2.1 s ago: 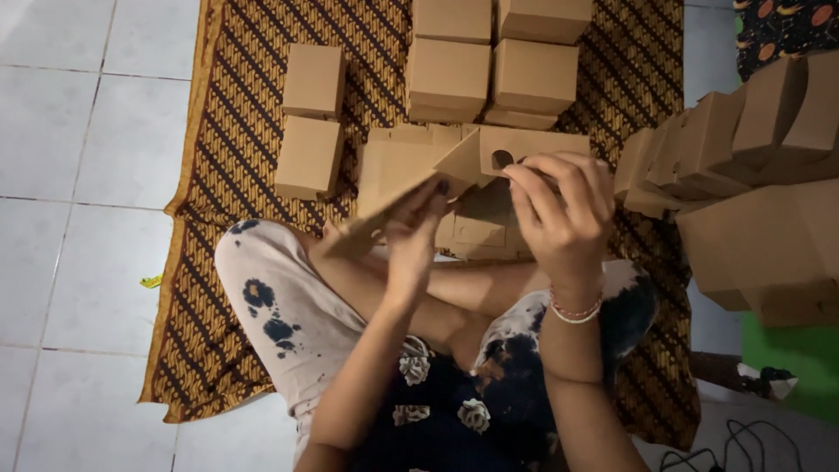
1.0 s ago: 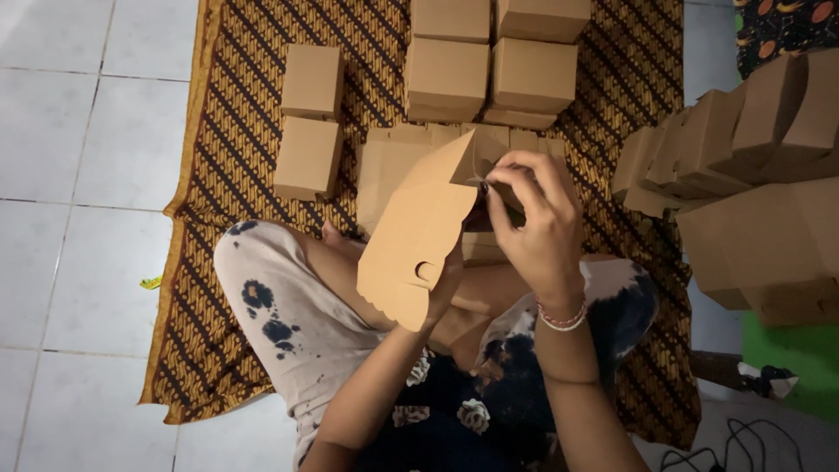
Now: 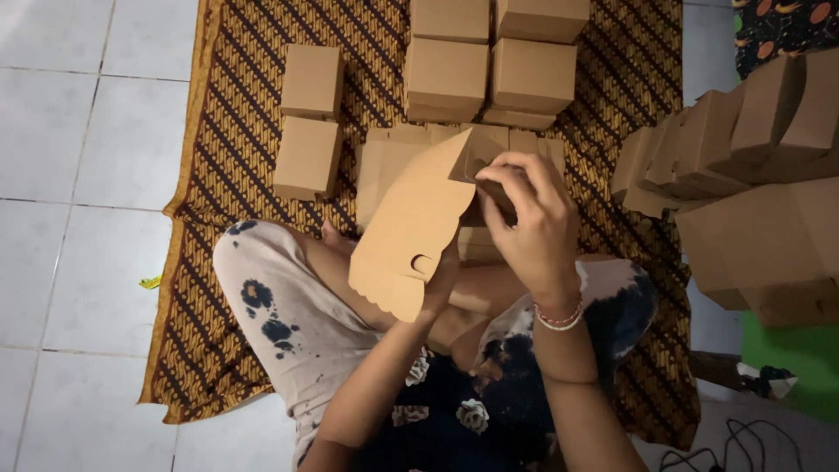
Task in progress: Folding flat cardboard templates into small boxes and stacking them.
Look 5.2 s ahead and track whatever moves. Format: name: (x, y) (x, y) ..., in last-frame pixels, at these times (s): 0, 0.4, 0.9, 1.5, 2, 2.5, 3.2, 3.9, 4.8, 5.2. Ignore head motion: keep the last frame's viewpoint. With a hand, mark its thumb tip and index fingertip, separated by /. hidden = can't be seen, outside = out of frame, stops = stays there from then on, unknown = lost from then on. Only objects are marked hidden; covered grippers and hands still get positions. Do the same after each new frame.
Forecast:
brown cardboard box template: (422, 216) (427, 214) (416, 207) (414, 162) (416, 165) (407, 171) (440, 150) (434, 172) stops
left hand: (426, 235)/(442, 216) (427, 229)/(450, 208) (448, 208)/(445, 186) (350, 181)/(354, 173) (344, 190)/(353, 193) (335, 195)/(354, 191) (409, 214)/(407, 178) (388, 192)/(402, 195) (364, 181)/(381, 170) (370, 179)/(386, 165)
right hand: (483, 186)/(483, 183) (486, 182)/(483, 188) (473, 201)/(468, 201) (532, 165)/(525, 133) (526, 167)/(530, 119) (505, 150)/(513, 130) (522, 149)/(530, 140) (508, 154)/(510, 139) (483, 168)/(462, 174) (464, 177)/(459, 178)

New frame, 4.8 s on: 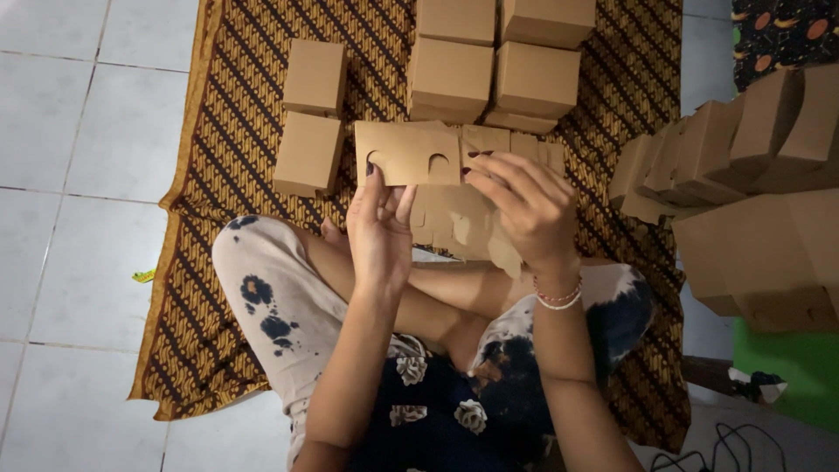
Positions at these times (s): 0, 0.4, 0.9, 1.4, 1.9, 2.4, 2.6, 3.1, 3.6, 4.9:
brown cardboard box template: (433, 170) (436, 170) (438, 171) (442, 174) stops
left hand: (370, 177)/(386, 167) (376, 174)/(392, 161) (383, 177)/(399, 169) (399, 182)/(412, 174) (424, 182)/(421, 168) (479, 206)/(428, 160) (476, 204)/(432, 164) (467, 196)/(455, 181) (454, 202)/(451, 180) (452, 188)/(455, 182)
right hand: (490, 166)/(469, 171) (472, 175)/(466, 175) (476, 176)/(479, 170) (470, 177)/(466, 170) (470, 175)/(469, 176) (475, 169)/(470, 171) (479, 169)/(474, 169) (486, 168)/(477, 167) (483, 173)/(479, 175) (480, 178)/(474, 178)

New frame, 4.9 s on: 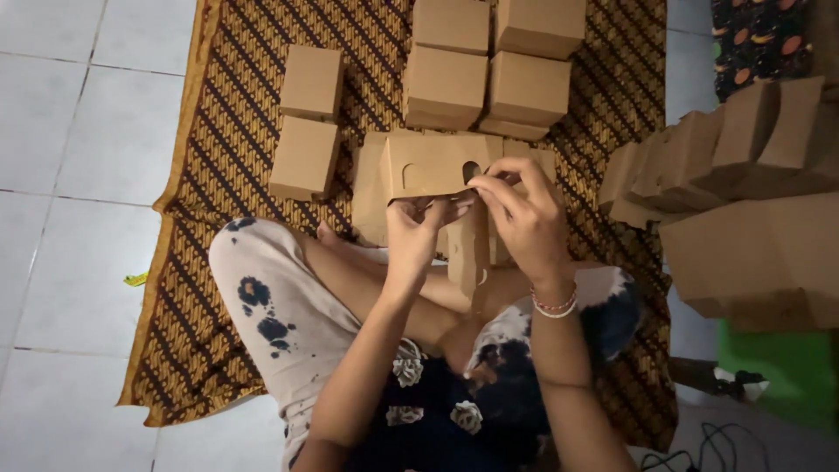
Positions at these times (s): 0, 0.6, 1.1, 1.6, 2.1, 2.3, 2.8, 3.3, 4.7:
brown cardboard box template: (443, 181) (432, 178) (434, 181) (430, 182) (404, 177) (401, 181) (408, 186) (428, 185) (416, 219)
left hand: (450, 192)/(451, 187) (454, 195)/(453, 185) (442, 208)/(447, 194) (444, 201)/(445, 192) (411, 193)/(421, 185) (415, 198)/(423, 187) (423, 200)/(432, 194) (458, 220)/(445, 187) (471, 218)/(486, 213)
right hand: (478, 183)/(473, 183) (474, 186)/(467, 185) (471, 190)/(466, 188) (477, 214)/(458, 192) (471, 280)/(484, 249) (446, 271)/(464, 244) (482, 241)/(484, 242) (487, 226)/(496, 227) (489, 197)/(491, 194)

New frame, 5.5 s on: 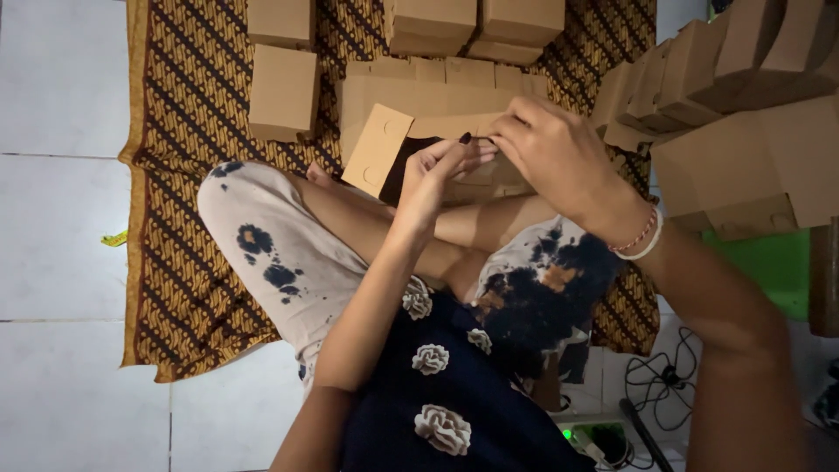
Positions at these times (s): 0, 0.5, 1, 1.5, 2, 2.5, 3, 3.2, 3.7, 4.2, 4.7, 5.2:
brown cardboard box template: (406, 155) (427, 134) (419, 108) (440, 114) (446, 142) (462, 147) (446, 160) (448, 160) (457, 136) (451, 148) (448, 144) (444, 137)
left hand: (471, 145)/(485, 150) (462, 146)/(467, 144) (373, 134)/(374, 123) (357, 137)/(362, 130) (340, 129)/(351, 118) (438, 146)/(455, 143) (472, 169)/(462, 168) (475, 173)/(455, 179) (465, 152)/(461, 144) (467, 165)/(472, 140) (468, 164)/(469, 139) (473, 158)/(464, 134)
right hand: (493, 136)/(501, 134) (477, 154)/(482, 160) (598, 114)/(622, 74) (512, 95)/(524, 57) (534, 114)/(534, 103) (521, 122)/(516, 120) (516, 134)/(514, 135) (514, 132)/(514, 135) (512, 137)/(513, 140) (503, 138)/(509, 141) (501, 138)/(506, 140) (499, 141)/(496, 138)

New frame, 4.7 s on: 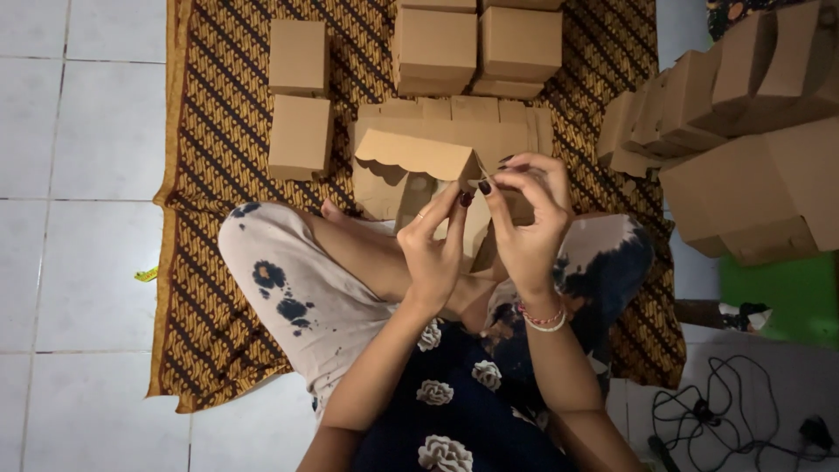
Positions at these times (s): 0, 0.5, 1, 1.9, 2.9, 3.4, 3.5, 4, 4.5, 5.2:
brown cardboard box template: (437, 184) (432, 177) (435, 176) (467, 173) (446, 210) (432, 205) (431, 204) (431, 201) (451, 191) (466, 200)
left hand: (459, 201)/(457, 178) (462, 195)/(452, 174) (475, 206)/(467, 172) (334, 212)/(320, 172) (409, 202)/(374, 177) (383, 192)/(368, 182) (382, 191)/(371, 186) (388, 228)/(417, 233) (387, 196)/(370, 150) (444, 224)/(408, 174)
right hand: (485, 176)/(491, 178) (485, 179)/(482, 177) (477, 183)/(485, 178) (572, 166)/(576, 128) (521, 214)/(518, 179) (513, 233)/(493, 199) (509, 233)/(488, 200) (458, 254)/(481, 209) (488, 236)/(483, 224) (512, 228)/(532, 208)

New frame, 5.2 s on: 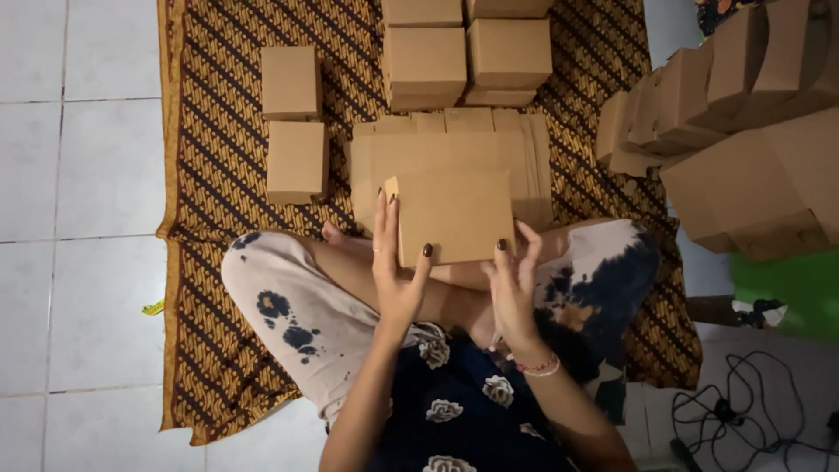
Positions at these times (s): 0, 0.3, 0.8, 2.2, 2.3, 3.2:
brown cardboard box template: (452, 216) (497, 166) (527, 58) (513, 43) (513, 43) (516, 36)
left hand: (431, 243)/(391, 197) (430, 264)/(418, 225) (430, 274)/(427, 263) stops
right hand: (500, 242)/(519, 219) (545, 177)/(557, 173) (572, 63)/(580, 68) (554, 55)/(556, 61) (555, 54)/(557, 62) (491, 156)/(526, 158)

